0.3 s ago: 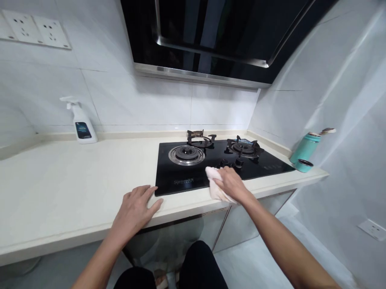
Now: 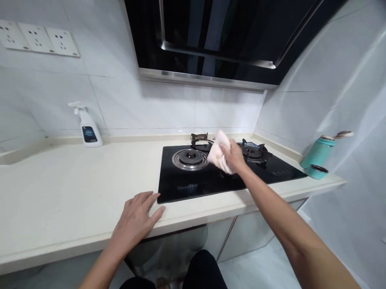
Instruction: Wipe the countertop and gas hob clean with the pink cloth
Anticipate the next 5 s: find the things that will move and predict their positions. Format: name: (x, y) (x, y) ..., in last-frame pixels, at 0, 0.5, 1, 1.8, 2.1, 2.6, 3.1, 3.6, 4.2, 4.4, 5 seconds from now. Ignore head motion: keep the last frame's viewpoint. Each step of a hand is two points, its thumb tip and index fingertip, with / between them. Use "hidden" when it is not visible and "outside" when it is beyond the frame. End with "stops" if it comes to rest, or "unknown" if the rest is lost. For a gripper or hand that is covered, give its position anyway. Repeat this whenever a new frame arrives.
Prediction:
pink cloth: (220, 153) (233, 159) (206, 166) (213, 177) (230, 186) (273, 168) (258, 165) (264, 180) (225, 187) (205, 192) (248, 186)
right hand: (222, 146)/(222, 143) (227, 159)/(233, 156) (203, 171)/(202, 160) (205, 181)/(212, 175) (226, 187)/(230, 182) (269, 169)/(270, 164) (252, 164)/(255, 160) (259, 179)/(265, 177) (221, 188)/(227, 185) (200, 195)/(206, 188) unknown

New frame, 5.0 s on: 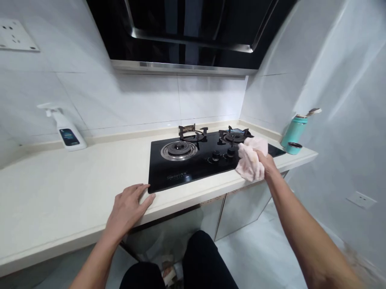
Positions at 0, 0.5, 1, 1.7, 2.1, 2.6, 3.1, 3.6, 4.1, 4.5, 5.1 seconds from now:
pink cloth: (232, 169) (259, 163) (220, 176) (194, 159) (182, 169) (197, 166) (246, 180) (230, 177) (151, 207) (235, 180) (241, 172)
left hand: (150, 195)/(149, 187) (151, 196)/(148, 187) (152, 194)/(149, 187) (149, 194)/(149, 189) (146, 193)/(146, 184) (146, 192)/(147, 187) (148, 193)/(148, 188) (150, 193)/(151, 188) (140, 189)/(147, 189) (146, 190)/(149, 190) (147, 191)/(150, 188)

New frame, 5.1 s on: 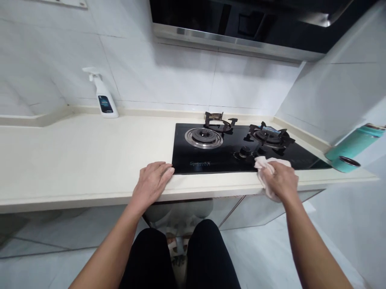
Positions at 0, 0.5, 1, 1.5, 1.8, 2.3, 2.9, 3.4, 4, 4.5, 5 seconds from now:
pink cloth: (270, 174) (181, 172) (183, 178) (205, 174) (138, 182) (71, 201) (171, 193) (237, 185) (243, 189) (244, 174) (282, 172)
left hand: (172, 169)/(173, 167) (162, 171)/(164, 158) (191, 194)/(188, 166) (223, 180)/(215, 171) (149, 178)/(144, 173) (83, 207)/(73, 189) (189, 205)/(188, 188) (255, 194)/(260, 186) (249, 175)/(242, 163) (176, 162)/(176, 161) (144, 169)/(144, 167)
right hand: (264, 168)/(265, 165) (162, 176)/(163, 170) (224, 158)/(221, 152) (228, 167)/(227, 163) (226, 169)/(226, 164) (226, 168)/(225, 165) (230, 165)/(227, 164) (291, 180)/(282, 177) (255, 188)/(258, 172) (237, 179)/(242, 165) (277, 173)/(287, 163)

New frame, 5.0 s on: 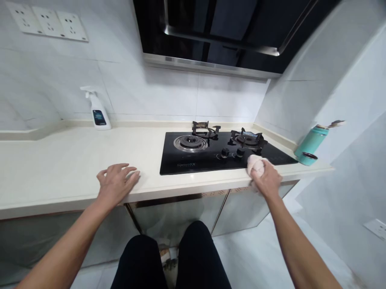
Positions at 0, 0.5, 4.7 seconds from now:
pink cloth: (257, 169) (206, 158) (64, 162)
left hand: (135, 171)/(135, 170) (130, 175)/(130, 174) (77, 157)/(66, 153)
right hand: (253, 169)/(260, 161) (202, 157)/(209, 144) unknown

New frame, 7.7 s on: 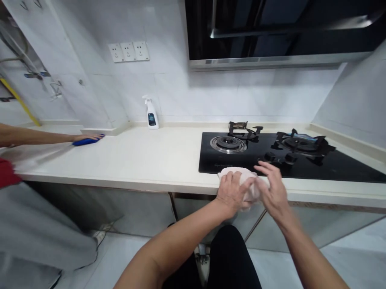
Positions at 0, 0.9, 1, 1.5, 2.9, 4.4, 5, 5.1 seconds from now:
pink cloth: (242, 184) (273, 181) (294, 182) (351, 168) (265, 142) (295, 178) (205, 179) (203, 181)
left hand: (251, 202)/(253, 178) (205, 172)/(203, 168) (206, 173)/(203, 168) (206, 173)/(204, 169) (205, 173)/(205, 169) (202, 166)/(202, 161) (200, 163)/(203, 164) (199, 164)/(202, 164)
right hand: (253, 179)/(250, 167) (272, 189)/(276, 179) (294, 189)/(298, 178) (352, 156)/(360, 154) (261, 133)/(264, 128) (293, 180)/(291, 173) (198, 196)/(198, 185) (191, 198)/(191, 187)

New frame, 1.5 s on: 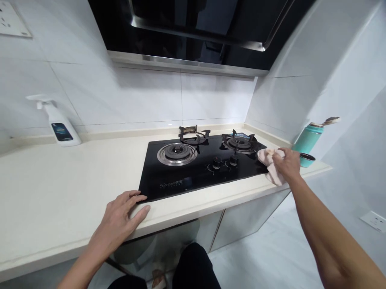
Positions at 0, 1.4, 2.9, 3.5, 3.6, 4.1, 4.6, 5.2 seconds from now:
pink cloth: (273, 163) (213, 149) (240, 184) (145, 222) (142, 225) (194, 203) (245, 161) (223, 157)
left hand: (147, 208)/(147, 200) (146, 209)/(148, 201) (139, 201)/(143, 191) (136, 199)/(143, 194) (135, 199)/(143, 195) (140, 203)/(143, 196) (143, 205)/(146, 200) (146, 204)/(147, 200)
right hand: (272, 153)/(276, 151) (208, 141)/(211, 136) (239, 186)/(237, 178) (133, 254)/(134, 235) (123, 261)/(122, 242) (206, 223)/(200, 210) (245, 151)/(255, 143) (219, 151)/(221, 151)

